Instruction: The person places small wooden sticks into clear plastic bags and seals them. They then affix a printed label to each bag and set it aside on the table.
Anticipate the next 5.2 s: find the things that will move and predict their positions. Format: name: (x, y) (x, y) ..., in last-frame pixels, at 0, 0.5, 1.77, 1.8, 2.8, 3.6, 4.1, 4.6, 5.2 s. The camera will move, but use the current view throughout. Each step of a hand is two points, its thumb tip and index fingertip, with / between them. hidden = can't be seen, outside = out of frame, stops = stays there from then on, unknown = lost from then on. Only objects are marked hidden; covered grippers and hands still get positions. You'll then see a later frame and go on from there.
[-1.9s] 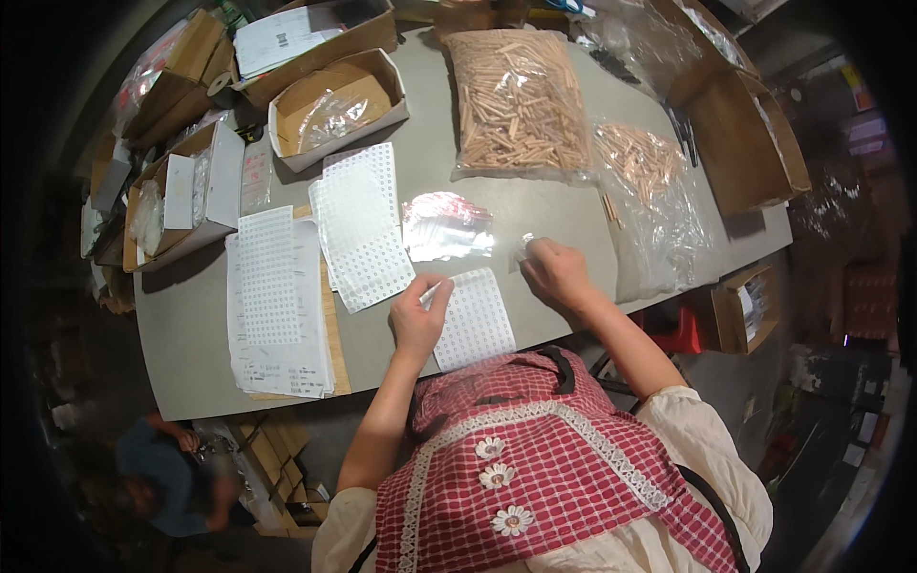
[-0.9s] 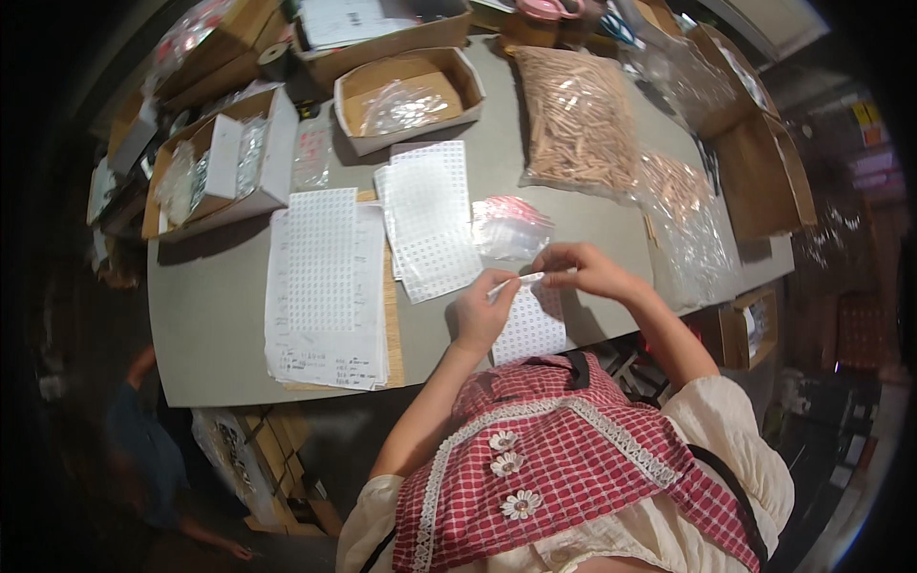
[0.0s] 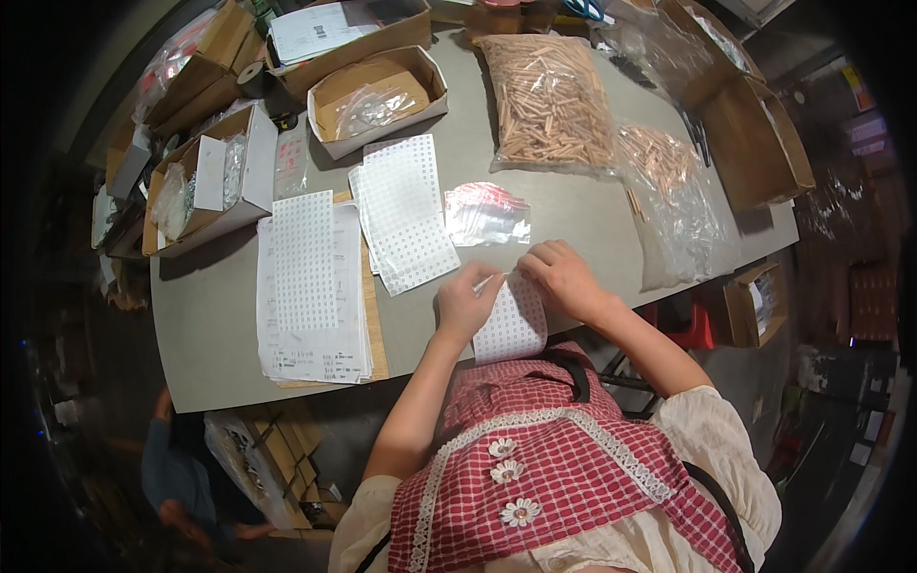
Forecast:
left hand: (498, 277)/(491, 275) (494, 271)/(487, 271) (494, 271)/(490, 269) (494, 271)/(490, 269) (495, 269)/(488, 265) (497, 282)/(486, 258) (498, 283)/(485, 267) (493, 281)/(476, 256) (490, 281)/(472, 253)
right hand: (531, 280)/(527, 270) (528, 236)/(526, 227) (530, 266)/(531, 255) (530, 266)/(530, 254) (530, 217)/(529, 208) (520, 280)/(518, 262) (517, 276)/(517, 271) (513, 225)/(514, 216) (508, 282)/(502, 269)

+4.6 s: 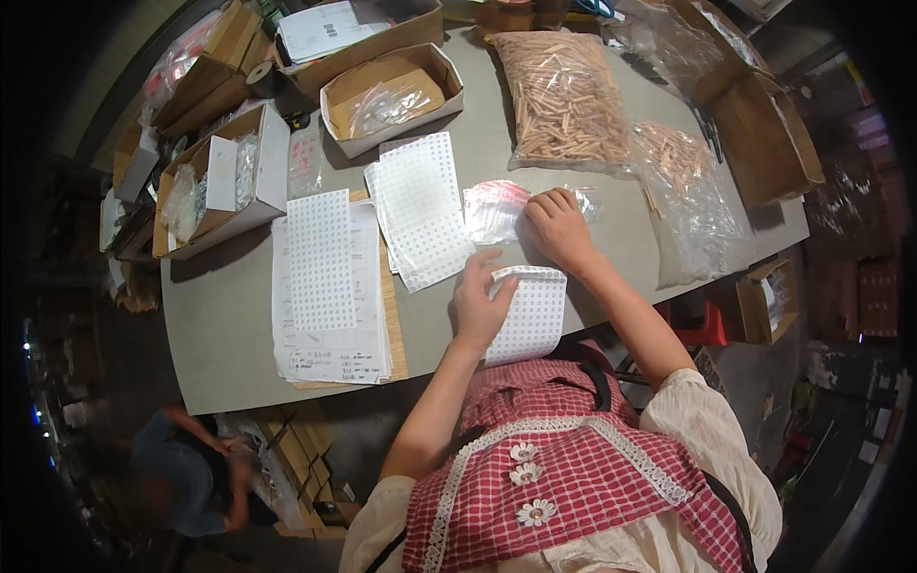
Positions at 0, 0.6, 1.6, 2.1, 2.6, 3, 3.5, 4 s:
right hand: (530, 223)/(531, 214) (527, 280)/(521, 267) (532, 222)/(532, 215) (537, 272)/(530, 258) (526, 281)/(521, 271) stops

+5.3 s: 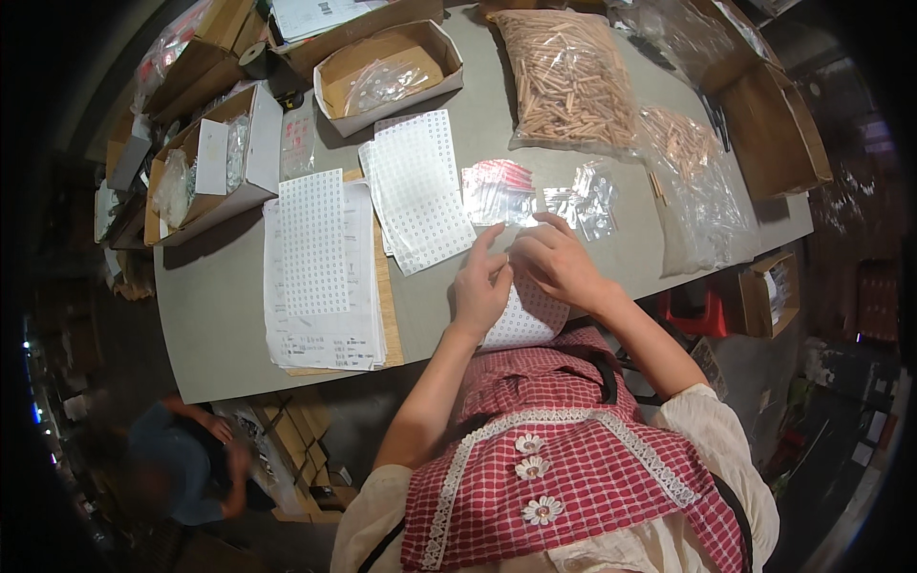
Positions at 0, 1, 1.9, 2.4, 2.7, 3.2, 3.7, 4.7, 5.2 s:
left hand: (509, 268)/(499, 232) (511, 265)/(498, 230) (515, 268)/(501, 234) (517, 268)/(514, 255) (512, 266)/(500, 235) stops
right hand: (524, 267)/(520, 252) (565, 229)/(559, 216) (534, 268)/(533, 257) (535, 251)/(534, 246) (525, 209)/(524, 199) (552, 258)/(548, 244) (537, 271)/(535, 258) (540, 249)/(542, 245) (567, 228)/(560, 214)

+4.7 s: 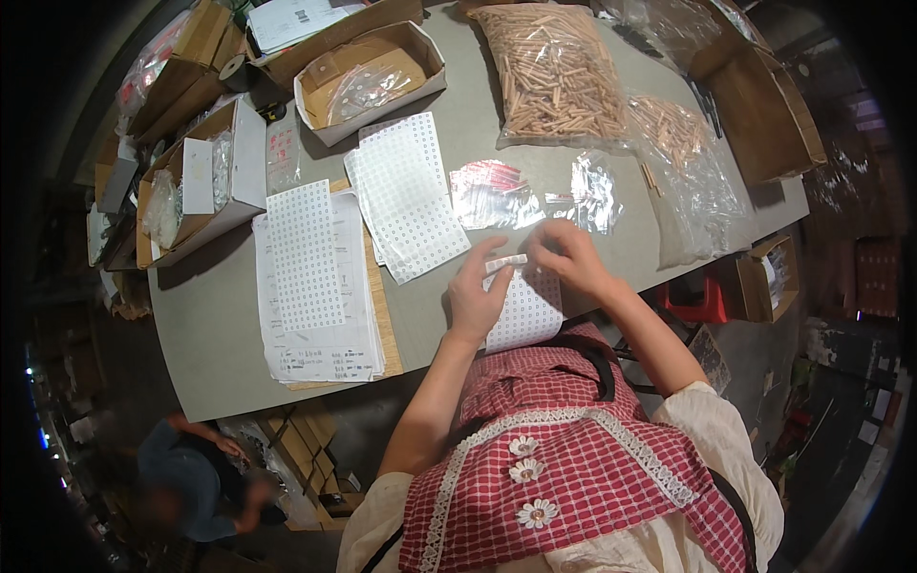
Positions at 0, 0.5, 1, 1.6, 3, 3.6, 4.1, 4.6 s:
right hand: (533, 249)/(535, 244) (560, 225)/(551, 212) (541, 267)/(537, 252) (535, 239)/(534, 225) (547, 260)/(543, 248) (542, 224)/(532, 211) (557, 264)/(552, 245) (551, 265)/(551, 250)

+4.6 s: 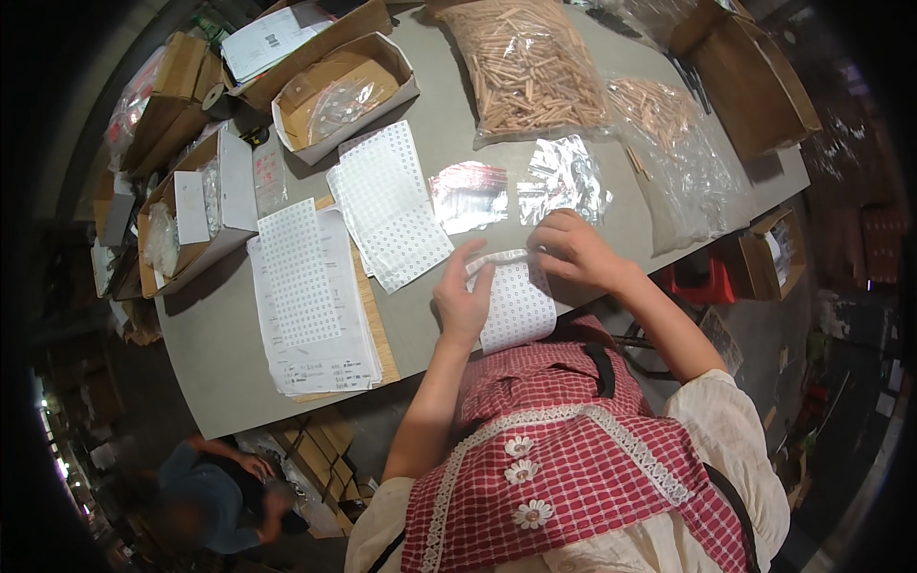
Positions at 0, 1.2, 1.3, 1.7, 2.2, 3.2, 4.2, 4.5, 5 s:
white printed label sheet: (516, 301) (514, 292) (516, 290) (515, 296) (515, 299) (515, 291) (505, 286) (507, 286) (513, 287)
bunch of small clear plastic bags: (563, 179) (563, 179) (563, 179) (563, 179) (563, 179) (557, 169) (557, 218) (480, 119) (350, 100)
right hand: (539, 261)/(538, 246) (535, 211)/(519, 196) (554, 210)/(537, 193) (547, 256)/(537, 238) (546, 254)/(541, 244) (556, 204)/(549, 190) (561, 228)/(566, 219) (482, 126)/(495, 120) (377, 108)/(366, 88)

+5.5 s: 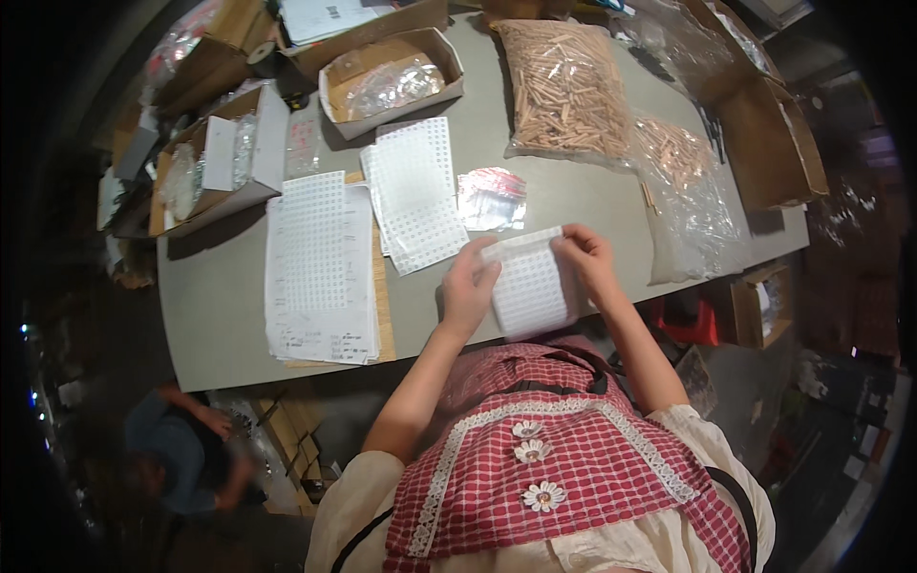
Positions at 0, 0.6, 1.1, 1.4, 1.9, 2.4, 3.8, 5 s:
white printed label sheet: (532, 284) (555, 262) (553, 262) (552, 258) (554, 262) (555, 260) (554, 259) (564, 260)
left hand: (493, 266)/(489, 244) (448, 288)/(442, 258) (457, 271)/(446, 246) (447, 259)/(439, 238) (443, 254)/(440, 236) (437, 242)/(434, 224) (508, 255)/(517, 240) (510, 269)/(501, 248)
right hand: (555, 244)/(552, 240) (573, 212)/(575, 199) (572, 215)/(574, 201) (573, 216)/(575, 202) (575, 218)/(578, 206) (574, 218)/(577, 207) (576, 215)/(575, 206) (596, 209)/(594, 206)

